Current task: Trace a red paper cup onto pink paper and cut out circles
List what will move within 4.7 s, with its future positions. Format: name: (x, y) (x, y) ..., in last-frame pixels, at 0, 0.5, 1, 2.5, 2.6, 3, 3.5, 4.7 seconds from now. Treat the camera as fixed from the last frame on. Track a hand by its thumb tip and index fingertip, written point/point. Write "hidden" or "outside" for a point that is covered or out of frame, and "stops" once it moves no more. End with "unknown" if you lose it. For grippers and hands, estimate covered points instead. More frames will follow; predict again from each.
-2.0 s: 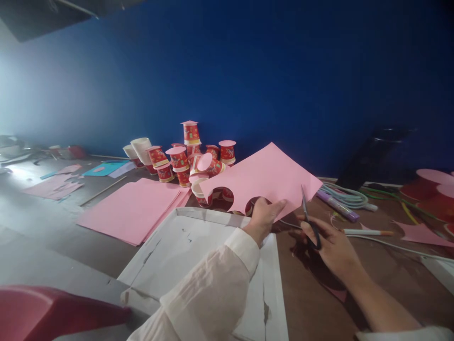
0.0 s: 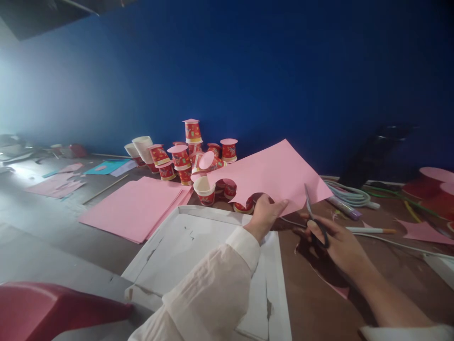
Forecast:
right hand: (305, 220)/(298, 216) (307, 221)/(308, 227) (308, 220)/(303, 218) (311, 222)/(307, 219) (310, 223)/(306, 219) (313, 221)/(309, 221) (315, 220)/(309, 220) (312, 219)/(306, 217)

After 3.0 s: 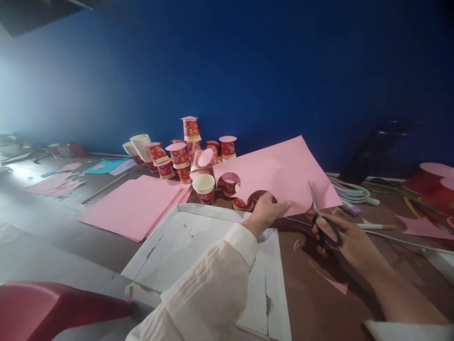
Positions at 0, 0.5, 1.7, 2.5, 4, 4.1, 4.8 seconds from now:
pink paper sheet with circular cutouts: (278, 173) (277, 173) (273, 171) (272, 174) (260, 167) (256, 166) (262, 162)
black-handled scissors: (319, 214) (319, 214) (318, 215) (316, 216) (308, 222) (310, 222) (314, 218)
left hand: (293, 203)/(279, 204) (292, 202)/(279, 203) (289, 200)/(277, 203) (291, 201)/(279, 204) (281, 193)/(272, 201) stops
right hand: (312, 218)/(309, 218) (314, 216)/(309, 217) (312, 215)/(305, 214) (306, 219)/(310, 212) (298, 227)/(309, 222) (301, 228)/(311, 226) (306, 220)/(304, 218)

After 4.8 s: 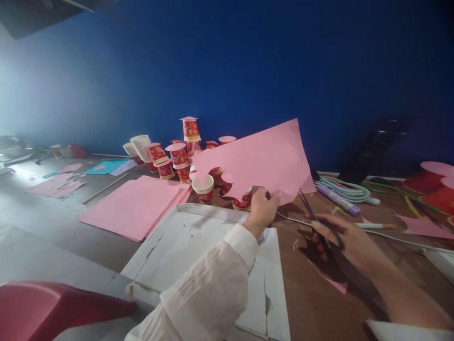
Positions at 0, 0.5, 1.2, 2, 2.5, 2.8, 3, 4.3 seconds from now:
pink paper sheet with circular cutouts: (261, 162) (263, 165) (266, 170) (279, 176) stops
black-handled scissors: (314, 218) (317, 217) (320, 221) (322, 215) stops
left hand: (280, 193)/(271, 200) (279, 192)/(270, 198) (287, 194)/(273, 199) (291, 201)/(277, 204) stops
right hand: (306, 219)/(303, 218) (311, 220)/(306, 217) (313, 220)/(307, 217) (316, 216)/(313, 219) (315, 217)/(317, 226) (316, 218)/(318, 225) (313, 222)/(319, 227) (316, 219)/(318, 227)

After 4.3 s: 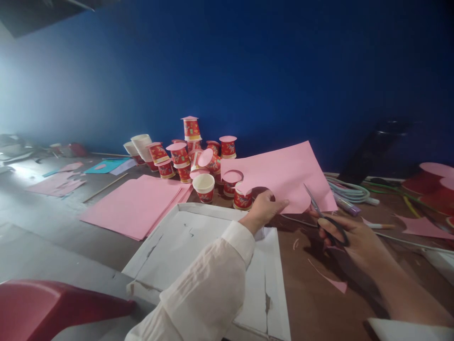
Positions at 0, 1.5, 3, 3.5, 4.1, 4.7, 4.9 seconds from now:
pink paper sheet with circular cutouts: (282, 175) (285, 177) (289, 176) (289, 179) (289, 182) stops
right hand: (316, 218)/(317, 227) (313, 218)/(317, 230) (316, 221)/(319, 232) (316, 223)/(320, 234) (313, 220)/(320, 237) (315, 220)/(324, 239) (316, 221)/(323, 238)

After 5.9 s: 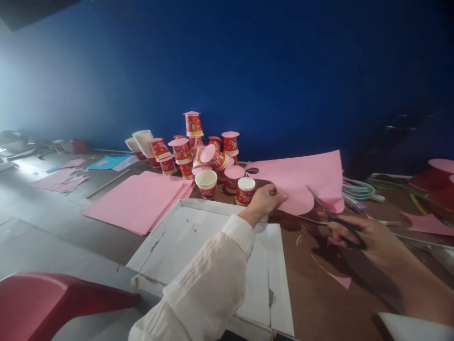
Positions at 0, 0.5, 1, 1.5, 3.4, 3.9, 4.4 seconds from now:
pink paper sheet with circular cutouts: (299, 178) (299, 178) (292, 181) (295, 182) (297, 173) (298, 183) (303, 195)
left hand: (294, 194)/(279, 197) (292, 194)/(277, 198) (293, 189)/(273, 195) (292, 191)/(276, 197) (283, 182)/(279, 193) (278, 183)/(274, 190) (287, 190)/(278, 197)

